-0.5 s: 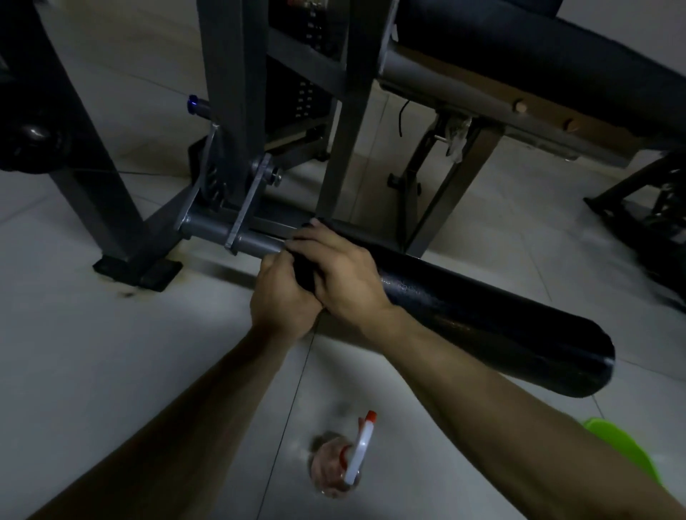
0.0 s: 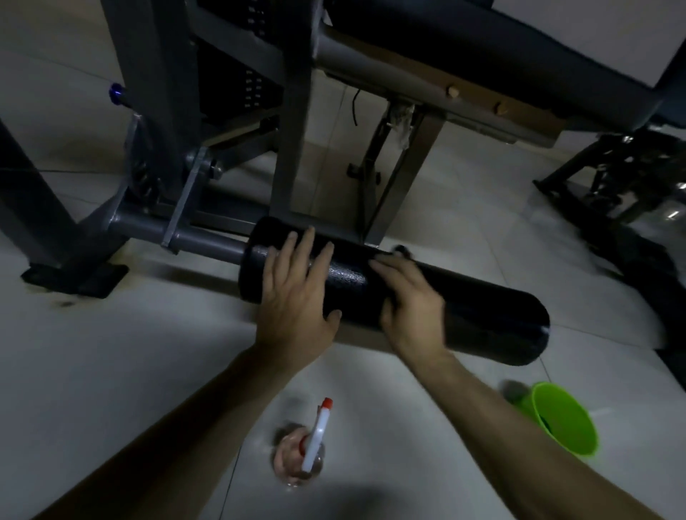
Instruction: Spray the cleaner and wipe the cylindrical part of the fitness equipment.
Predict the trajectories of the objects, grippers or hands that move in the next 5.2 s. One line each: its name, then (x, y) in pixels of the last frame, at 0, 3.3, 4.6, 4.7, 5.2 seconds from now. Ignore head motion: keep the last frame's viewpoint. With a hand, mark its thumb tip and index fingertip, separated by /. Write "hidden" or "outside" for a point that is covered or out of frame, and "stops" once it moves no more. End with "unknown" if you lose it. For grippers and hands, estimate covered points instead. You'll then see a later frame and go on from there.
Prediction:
dark cleaning cloth: (396, 268) (402, 383) (415, 288) (428, 296) (426, 279)
left hand: (336, 313)/(326, 245) (416, 338)/(425, 367) (376, 337)/(384, 263) (376, 340)/(383, 262) (388, 330)/(386, 261)
right hand: (396, 299)/(376, 265) (470, 495)/(498, 421) (411, 300)/(407, 273) (428, 313)/(418, 283) (420, 302)/(416, 272)

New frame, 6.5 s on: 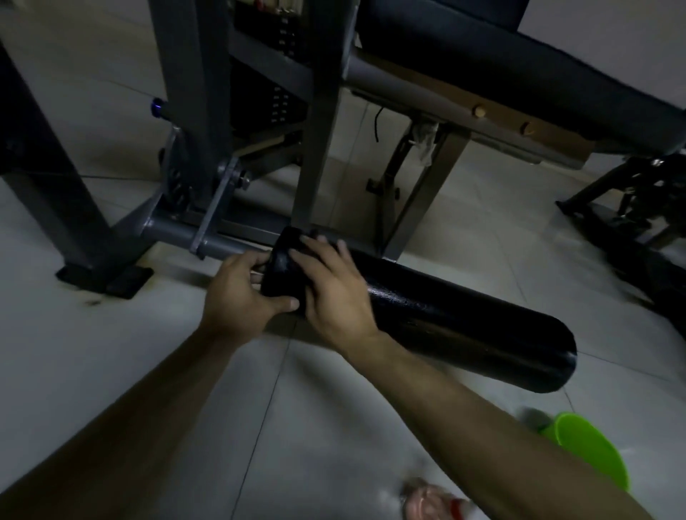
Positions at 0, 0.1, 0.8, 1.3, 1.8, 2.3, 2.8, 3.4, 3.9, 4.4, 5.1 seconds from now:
dark cleaning cloth: (302, 261) (266, 263) (278, 263) (281, 253) (281, 262) (464, 297) (560, 341) (575, 336) (580, 343) (528, 346) (460, 327)
black cylindrical roller pad: (418, 311) (417, 312) (420, 312) (420, 311) (420, 313) (414, 306) (413, 303) (409, 303) (408, 302) (408, 300) (420, 306)
left hand: (293, 302)/(270, 262) (289, 298)/(270, 270) (294, 301)/(277, 261) (298, 282)/(282, 252) (301, 291)/(276, 254) (386, 337)/(379, 273) (433, 362)/(450, 294) (434, 362)/(464, 300) (440, 364)/(464, 300) (408, 355)/(427, 276) (333, 314)/(292, 234)
right hand: (314, 285)/(299, 255) (276, 272)/(259, 252) (301, 299)/(279, 278) (304, 268)/(280, 244) (301, 268)/(288, 240) (461, 325)/(453, 289) (565, 373)/(555, 328) (569, 336)/(568, 316) (570, 348)/(573, 325) (529, 372)/(522, 321) (475, 358)/(463, 310)

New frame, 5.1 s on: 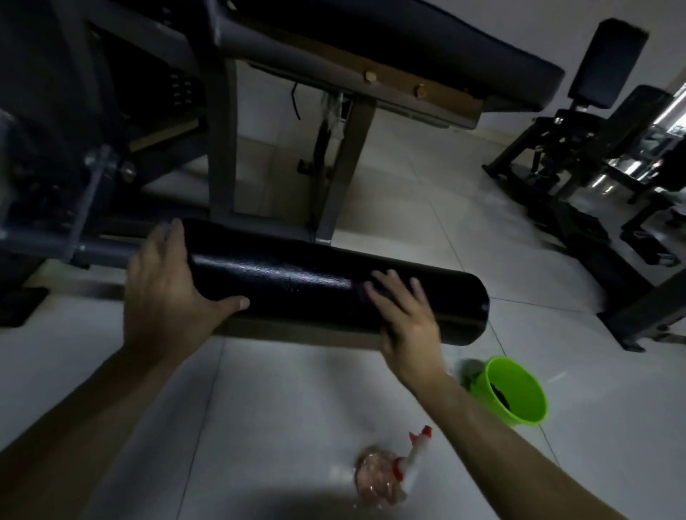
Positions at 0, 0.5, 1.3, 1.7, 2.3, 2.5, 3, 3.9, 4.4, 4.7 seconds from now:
dark cleaning cloth: (377, 297) (236, 268) (260, 266) (309, 284) (351, 281) (458, 295) (490, 286) (487, 333) (368, 403) (350, 419)
black cylindrical roller pad: (327, 283) (333, 288) (338, 288) (326, 288) (318, 284) (309, 282) (315, 282) (316, 286) (328, 297) (328, 297)
left hand: (243, 305)/(180, 226) (203, 302)/(160, 244) (195, 282)/(164, 232) (260, 299)/(237, 231) (341, 323)/(327, 251) (367, 341)/(384, 273) (370, 332)/(391, 269) (427, 325)/(423, 291) (378, 375)/(386, 387) (365, 389)/(376, 406)
right hand: (396, 324)/(377, 280) (250, 289)/(222, 264) (273, 292)/(248, 257) (328, 301)/(299, 272) (357, 303)/(342, 265) (458, 319)/(447, 279) (484, 290)/(479, 270) (483, 337)/(491, 304) (449, 460)/(454, 392) (381, 469)/(413, 418)

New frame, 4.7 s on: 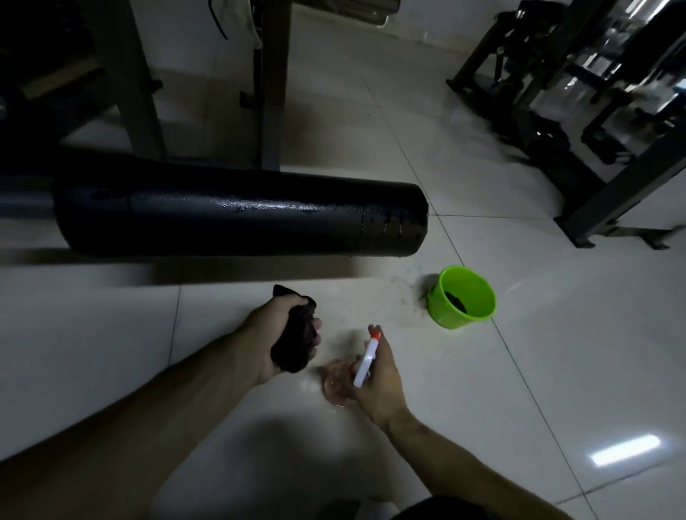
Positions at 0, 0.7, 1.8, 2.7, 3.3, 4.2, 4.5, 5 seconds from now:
pink spray bottle with white and red trigger: (348, 376) (340, 395) (203, 405) stops
dark cleaning cloth: (294, 331) (250, 310) (62, 368) (72, 182) (57, 209) (156, 206) (179, 198) (296, 196)
black cylindrical roller pad: (242, 213) (242, 213) (242, 213) (242, 213) (220, 208) (223, 210) (247, 208) (258, 209)
left hand: (306, 304)/(317, 317) (265, 271)/(275, 289) (54, 326)/(78, 324) (35, 243)/(71, 243) outside/(65, 220) outside/(58, 200) (103, 242)/(74, 207) (209, 232)/(175, 150)
right hand: (338, 374)/(367, 328) (327, 362)/(325, 360) (187, 393)/(192, 318) (75, 199)/(57, 178) (61, 224)/(42, 206) (175, 235)/(131, 201) (192, 225)/(164, 196) (317, 228)/(284, 194)

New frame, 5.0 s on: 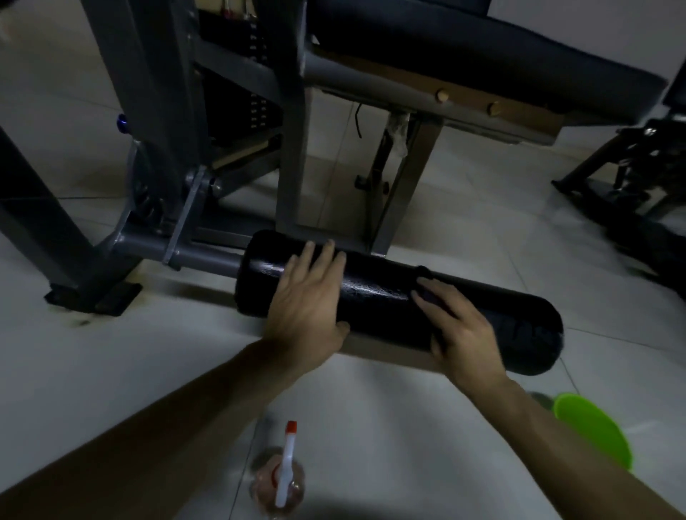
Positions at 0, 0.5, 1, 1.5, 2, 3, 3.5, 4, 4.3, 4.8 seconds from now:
dark cleaning cloth: (430, 295) (417, 290) (459, 297) (479, 300) (413, 280) (544, 315) (564, 337) (554, 343) (490, 314) (436, 298)
black cylindrical roller pad: (399, 303) (384, 301) (379, 299) (373, 295) (370, 296) (356, 297) (356, 295) (349, 295) (350, 294) (365, 295)
left hand: (349, 316)/(343, 243) (370, 334)/(362, 266) (389, 340)/(398, 272) (392, 343)/(391, 269) (385, 338)/(389, 270) (432, 326)/(455, 282) (429, 344)/(454, 279) (435, 348)/(455, 281) (435, 351)/(436, 276) (382, 335)/(385, 271)
right hand: (445, 330)/(420, 291) (410, 323)/(400, 294) (458, 327)/(450, 288) (486, 309)/(492, 293) (404, 292)/(405, 268) (548, 335)/(546, 298) (553, 345)/(560, 319) (547, 360)/(545, 318) (496, 349)/(485, 300) (413, 317)/(413, 273)

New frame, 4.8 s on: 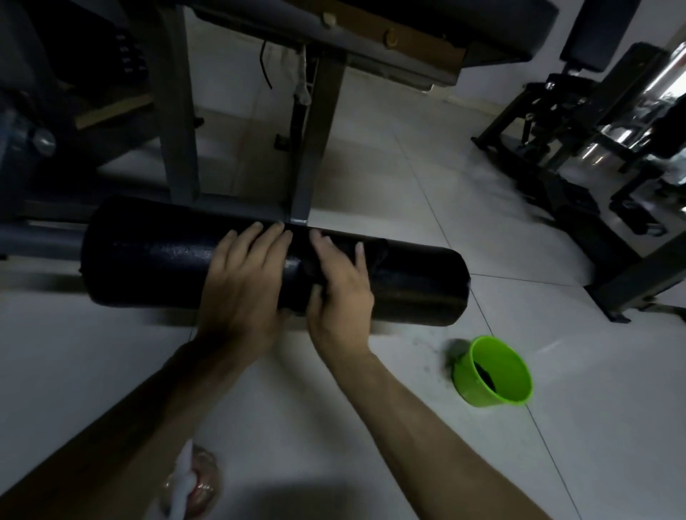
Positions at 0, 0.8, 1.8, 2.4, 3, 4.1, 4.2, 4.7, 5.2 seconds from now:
dark cleaning cloth: (339, 263) (149, 243) (108, 248) (139, 256) (268, 260) (466, 275) (438, 270) (430, 277) (393, 268)
black cylindrical roller pad: (275, 266) (289, 271) (288, 277) (286, 276) (292, 271) (287, 270) (282, 272) (279, 270) (285, 269)
left hand: (287, 310)/(282, 238) (179, 291)/(99, 241) (138, 300)/(89, 229) (150, 287)/(70, 211) (263, 311)/(234, 232) (358, 320)/(368, 238) (357, 319)/(369, 238) (360, 320)/(369, 240) (344, 314)/(324, 219)
right hand: (315, 287)/(312, 237) (159, 274)/(144, 223) (115, 259)/(101, 235) (138, 260)/(113, 231) (258, 248)/(255, 240) (463, 274)/(462, 269) (432, 264)/(430, 259) (423, 271)/(423, 268) (386, 270)/(387, 267)

